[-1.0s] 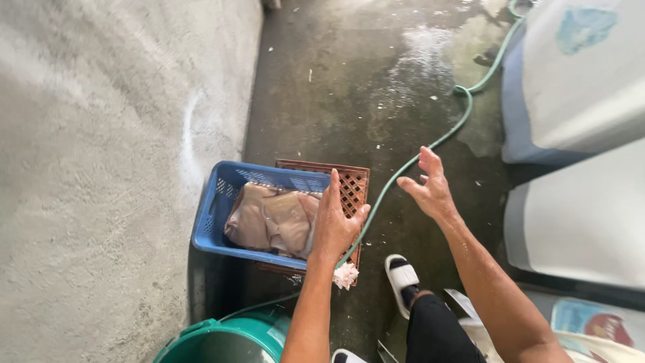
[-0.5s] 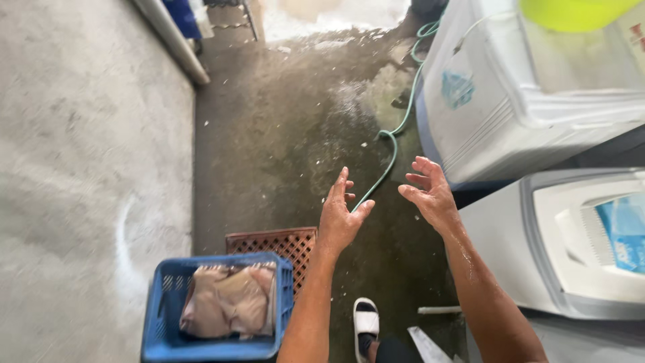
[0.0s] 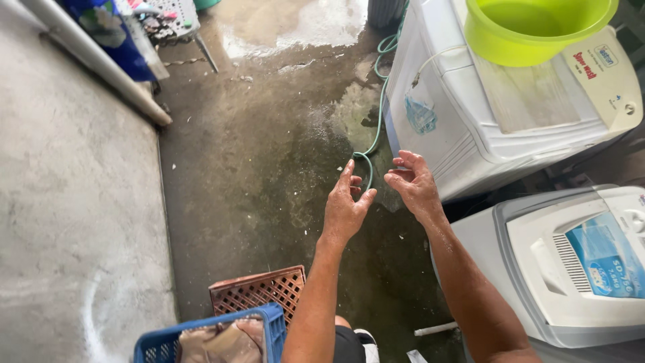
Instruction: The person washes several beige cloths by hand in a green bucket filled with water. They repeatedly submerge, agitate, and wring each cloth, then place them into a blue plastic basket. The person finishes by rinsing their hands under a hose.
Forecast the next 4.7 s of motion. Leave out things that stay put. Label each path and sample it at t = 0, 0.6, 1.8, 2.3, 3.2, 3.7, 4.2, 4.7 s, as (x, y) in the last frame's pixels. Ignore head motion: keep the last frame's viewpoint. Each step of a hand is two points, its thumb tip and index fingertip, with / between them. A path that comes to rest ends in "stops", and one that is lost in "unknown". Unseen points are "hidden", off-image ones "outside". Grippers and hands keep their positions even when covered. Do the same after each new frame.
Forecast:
left hand: (373, 193)/(349, 160) (345, 86)/(333, 64) outside outside (422, 13)/(430, 13) (427, 22)/(439, 21) (430, 17)/(445, 8) (420, 37)/(438, 26)
right hand: (387, 178)/(399, 154) (348, 83)/(356, 72) outside (407, 8)/(411, 9) (428, 34)/(434, 37) (435, 33)/(444, 34) (436, 21)/(447, 23) (425, 36)/(441, 42)

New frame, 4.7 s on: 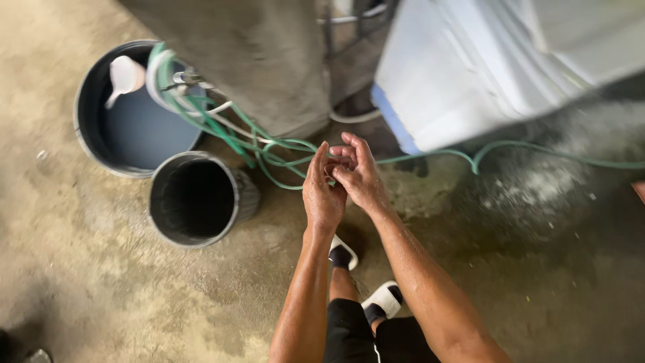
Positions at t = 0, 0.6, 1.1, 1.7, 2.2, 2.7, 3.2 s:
left hand: (344, 175)/(325, 143) (516, 285)/(538, 243) (589, 359)/(632, 356) outside outside outside outside
right hand: (336, 168)/(344, 135) (519, 263)/(548, 249) (596, 350)/(621, 349) outside outside outside outside

